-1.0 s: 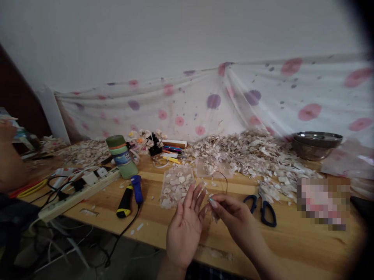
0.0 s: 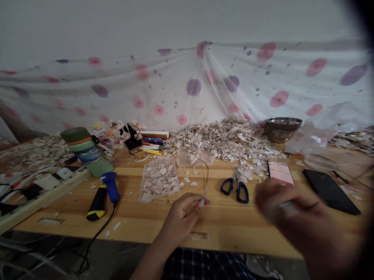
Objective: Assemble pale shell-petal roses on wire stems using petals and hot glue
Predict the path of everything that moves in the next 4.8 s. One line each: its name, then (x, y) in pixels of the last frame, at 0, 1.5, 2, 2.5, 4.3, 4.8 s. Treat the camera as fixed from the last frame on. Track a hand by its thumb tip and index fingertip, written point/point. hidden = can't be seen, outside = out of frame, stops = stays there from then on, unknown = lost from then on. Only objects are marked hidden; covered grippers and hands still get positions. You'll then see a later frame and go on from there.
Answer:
left hand: (203, 203)/(208, 199) (191, 217)/(196, 222) (187, 210)/(192, 223) (195, 216)/(197, 229) unknown

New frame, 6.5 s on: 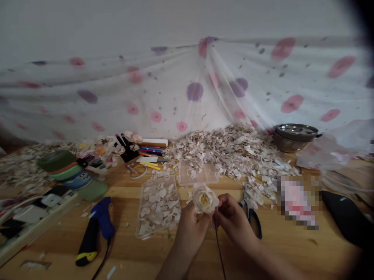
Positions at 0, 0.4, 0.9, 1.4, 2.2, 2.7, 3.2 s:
pale shell-petal rose on wire stem: (205, 200) (207, 207) (208, 223) (204, 218) (149, 220) hidden hidden
left hand: (211, 209)/(214, 203) (204, 210)/(212, 209) (205, 221)/(212, 209) (203, 210)/(210, 217) (152, 228)/(153, 236) unknown
right hand: (211, 208)/(218, 209) (206, 222)/(213, 220) (206, 230)/(212, 224) (206, 223)/(220, 228) (200, 233)/(206, 236) (193, 237)/(197, 242) (167, 231)/(167, 227)

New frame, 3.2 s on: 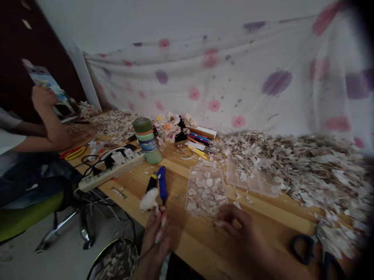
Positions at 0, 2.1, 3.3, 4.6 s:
pale shell-petal rose on wire stem: hidden (241, 194) (241, 205) (242, 204)
blue hot glue gun: (162, 181) (304, 254) (279, 253) (284, 249)
right hand: (218, 221)/(217, 217) (276, 251)/(282, 250) (267, 252)/(275, 262) (271, 247)/(283, 261)

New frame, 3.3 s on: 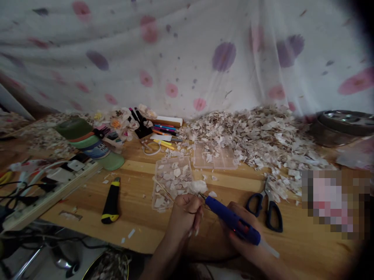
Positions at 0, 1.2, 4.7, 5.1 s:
pale shell-petal rose on wire stem: (198, 188) (198, 188) (87, 227) (99, 217)
blue hot glue gun: (231, 219) (233, 216) (116, 175) (118, 177)
left hand: (202, 197)/(199, 214) (200, 199)/(198, 214) (90, 235)/(78, 268) (103, 226)/(92, 253)
right hand: (223, 222)/(228, 228) (225, 217)/(233, 226) (118, 183)/(126, 176) (122, 186)/(131, 176)

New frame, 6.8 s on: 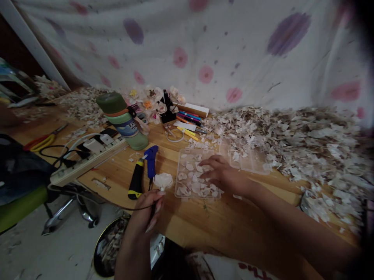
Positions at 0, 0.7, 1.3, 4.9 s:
pale shell-petal rose on wire stem: (163, 182) (165, 181) (165, 183) (173, 185)
left hand: (165, 191)/(157, 208) (166, 189)/(159, 207) (167, 191)/(161, 206) (175, 191)/(170, 205)
right hand: (209, 178)/(200, 178) (214, 179)/(207, 184) (217, 175)/(213, 179) (202, 170)/(196, 167)

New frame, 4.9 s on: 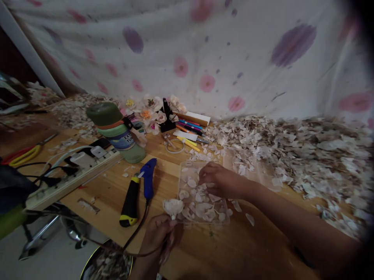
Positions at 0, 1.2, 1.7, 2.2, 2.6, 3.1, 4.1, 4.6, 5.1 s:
pale shell-petal rose on wire stem: (173, 208) hidden (173, 207) (173, 206) (173, 206) (173, 205) hidden hidden (345, 196)
pale shell petal: hidden hidden hidden hidden hidden (198, 162) (215, 166) outside outside
right hand: (206, 188)/(199, 184) (208, 175)/(207, 176) (206, 171)/(198, 172) (203, 171)/(198, 170) (200, 169)/(199, 170) (199, 170)/(200, 167) (214, 168)/(215, 169) outside outside

